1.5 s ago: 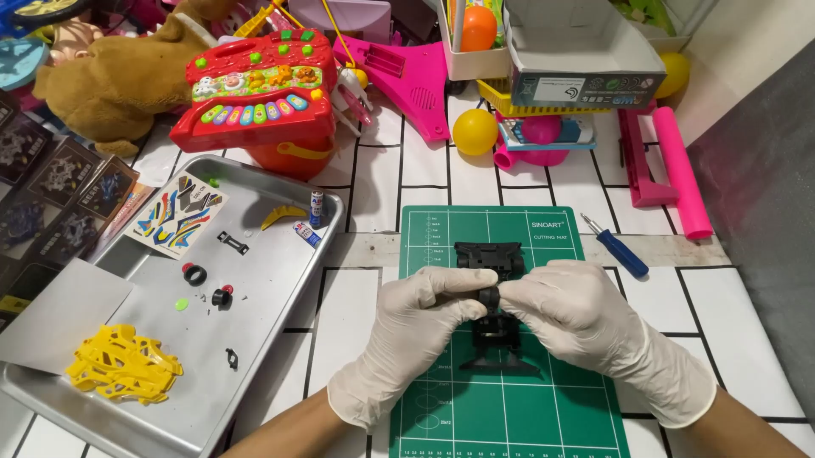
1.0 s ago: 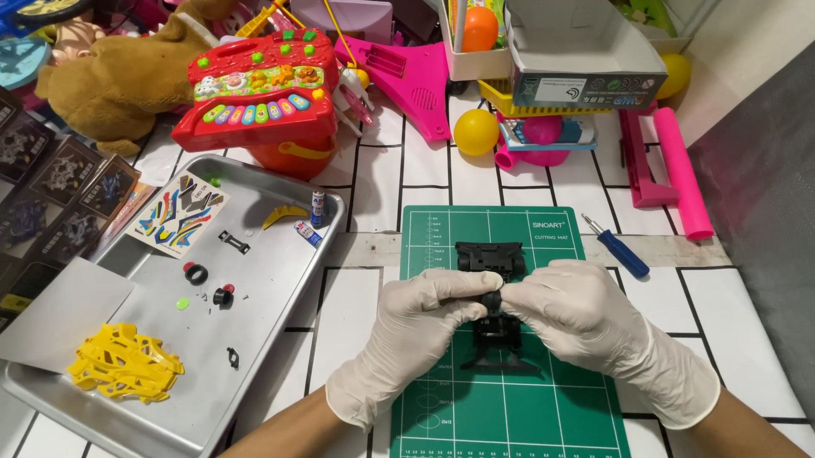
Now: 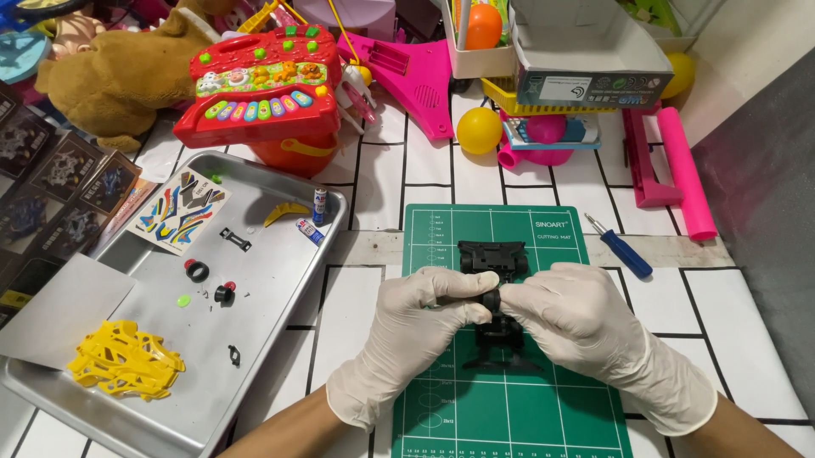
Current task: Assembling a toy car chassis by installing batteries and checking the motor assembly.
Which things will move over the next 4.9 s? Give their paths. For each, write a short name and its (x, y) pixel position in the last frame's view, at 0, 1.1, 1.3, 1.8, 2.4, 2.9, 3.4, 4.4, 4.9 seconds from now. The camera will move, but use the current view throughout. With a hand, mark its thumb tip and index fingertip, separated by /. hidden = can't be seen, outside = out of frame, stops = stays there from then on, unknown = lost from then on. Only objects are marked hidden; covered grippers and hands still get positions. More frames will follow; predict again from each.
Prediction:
black toy wheel with axle: (492, 300) (493, 301) (494, 304) (493, 307) (494, 306) (492, 308) (492, 308) (492, 290) (497, 274)
left hand: (491, 318)/(484, 284) (491, 316)/(488, 291) (492, 322)/(486, 293) (492, 326)/(485, 299) (493, 323)/(488, 298) (493, 327)/(486, 301) (494, 327)/(486, 302) (488, 310)/(484, 278) (486, 299)/(484, 248)
right hand: (506, 301)/(504, 298) (503, 304)/(507, 307) (505, 304)/(505, 304) (504, 307)/(504, 311) (506, 307)/(508, 313) (504, 308)/(509, 317) (500, 310)/(506, 317) (509, 292)/(504, 284) (516, 284)/(516, 274)

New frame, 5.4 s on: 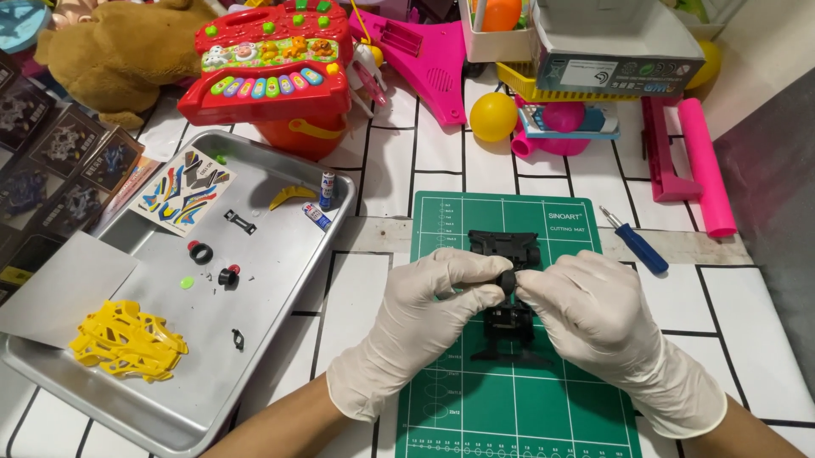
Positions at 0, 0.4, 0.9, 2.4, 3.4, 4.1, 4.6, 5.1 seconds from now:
black toy wheel with axle: (508, 281) (507, 273) (505, 275) (518, 272) (565, 250) stops
small silver and blue motor: hidden hidden hidden hidden hidden (440, 291) (440, 291) (484, 283)
left hand: (503, 298)/(502, 271) (500, 294)/(505, 248) (500, 290)/(509, 263) (508, 301)/(499, 260) (460, 252)/(471, 236) (467, 265)/(480, 246) (445, 323)/(423, 255) (478, 304)/(497, 231)
right hand: (524, 285)/(523, 277) (519, 275)/(524, 269) (516, 277)/(520, 271) (529, 269)/(529, 261) (566, 253)/(566, 245) (606, 205)/(612, 187) (562, 242)/(558, 236) (545, 262)/(538, 250)

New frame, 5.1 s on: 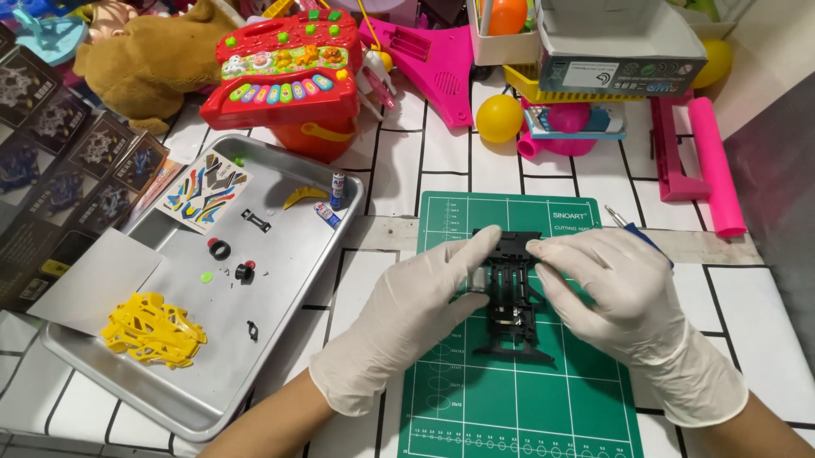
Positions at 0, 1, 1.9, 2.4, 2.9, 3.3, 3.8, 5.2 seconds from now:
small silver and blue motor: (479, 279) (498, 298) (501, 287) (509, 298) (504, 296) (500, 309) (501, 313) (502, 318)
left hand: (479, 302)/(496, 231) (509, 328)/(496, 246) (484, 283)/(502, 256) (485, 290)/(521, 278) (481, 283)/(513, 273) (503, 343)/(507, 303) (498, 338)/(506, 304) (496, 346)/(509, 308)
right hand: (541, 261)/(534, 249) (508, 311)/(486, 300) (518, 301)/(495, 270) (523, 303)/(516, 293) (520, 306)/(517, 296) (514, 320)/(510, 312) (512, 327)/(507, 317) (513, 324)/(509, 320)

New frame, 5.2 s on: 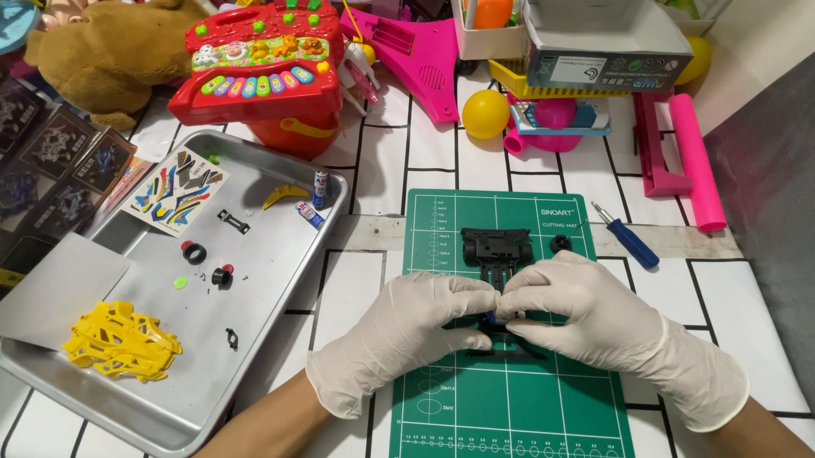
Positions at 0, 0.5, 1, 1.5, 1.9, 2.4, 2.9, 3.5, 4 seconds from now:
black toy car chassis: (499, 279) (499, 279) (499, 279) (499, 279) (499, 279) (499, 279) (502, 287) (494, 271) (483, 281)
small silver and blue motor: (495, 318) (502, 317) hidden hidden hidden (503, 314) (502, 307) (496, 297) (491, 305)
left hand: (488, 347)/(501, 308) (485, 340)/(513, 306) (483, 335)/(517, 308) (486, 338)/(511, 305) (489, 337)/(500, 311) (490, 342)/(495, 290) (489, 336)/(480, 289) (503, 304)/(452, 252) (509, 314)/(493, 299)
right hand: (505, 324)/(501, 320) (508, 321)/(505, 316) (506, 323)/(504, 319) (512, 322)/(502, 310) (505, 316)/(513, 313) (537, 295)/(534, 294) (532, 288)/(532, 298) (522, 280)/(514, 281) (509, 287)/(503, 287)

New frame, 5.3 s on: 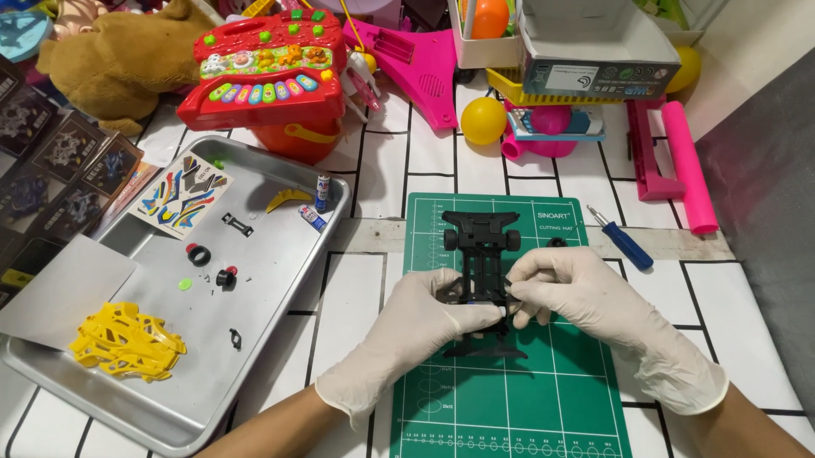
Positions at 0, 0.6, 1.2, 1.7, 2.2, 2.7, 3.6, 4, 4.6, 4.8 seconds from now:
small silver and blue motor: (488, 305) (491, 313) (492, 319) (493, 319) (493, 319) (493, 319) (493, 319) (493, 319) (501, 321) (501, 322)
left hand: (507, 319)/(488, 306) (463, 289)/(467, 268) (464, 293)/(468, 279) (466, 294)/(470, 277) (464, 294)/(469, 278) (463, 296)/(469, 279) (470, 295)/(470, 277) (459, 283)/(464, 262) (492, 325)/(495, 311) (494, 332)/(496, 317)
right hand: (508, 292)/(502, 293) (526, 296)/(516, 300) (521, 285)/(489, 270) (518, 284)/(490, 268) (524, 281)/(494, 266) (533, 276)/(508, 268) (560, 259)/(533, 244) (601, 233)/(569, 223) (584, 241)/(555, 234) (550, 279)/(525, 274)

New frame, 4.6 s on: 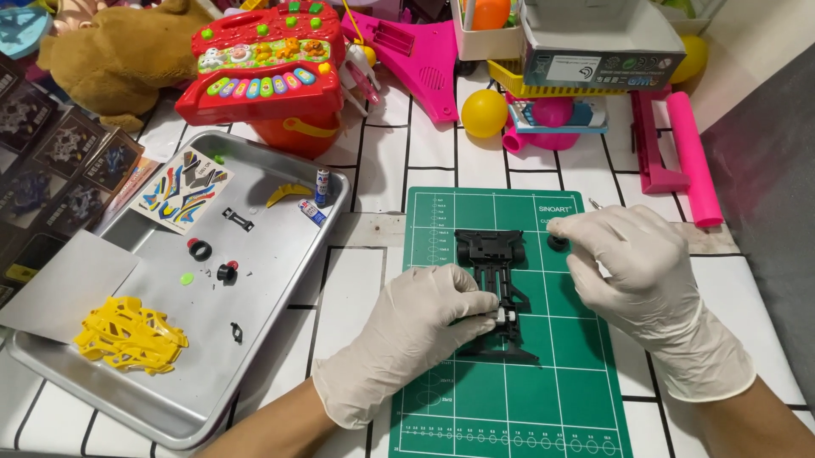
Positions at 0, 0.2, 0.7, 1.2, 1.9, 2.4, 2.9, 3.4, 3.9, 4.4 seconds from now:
left hand: (491, 320)/(495, 306) (494, 327)/(496, 311) (491, 327)/(489, 312) (489, 326)/(489, 310) (489, 320)/(481, 318) (494, 324)/(486, 316) (491, 324)/(488, 306) (491, 322)/(495, 306) (493, 324)/(494, 305) (492, 322)/(506, 301)
right hand: (584, 235)/(555, 229) (550, 274)/(524, 269) (495, 324)/(494, 306) (498, 324)/(503, 312) (494, 320)/(494, 305) (501, 316)/(496, 304) (497, 318)/(502, 311) (495, 322)/(495, 304) stops

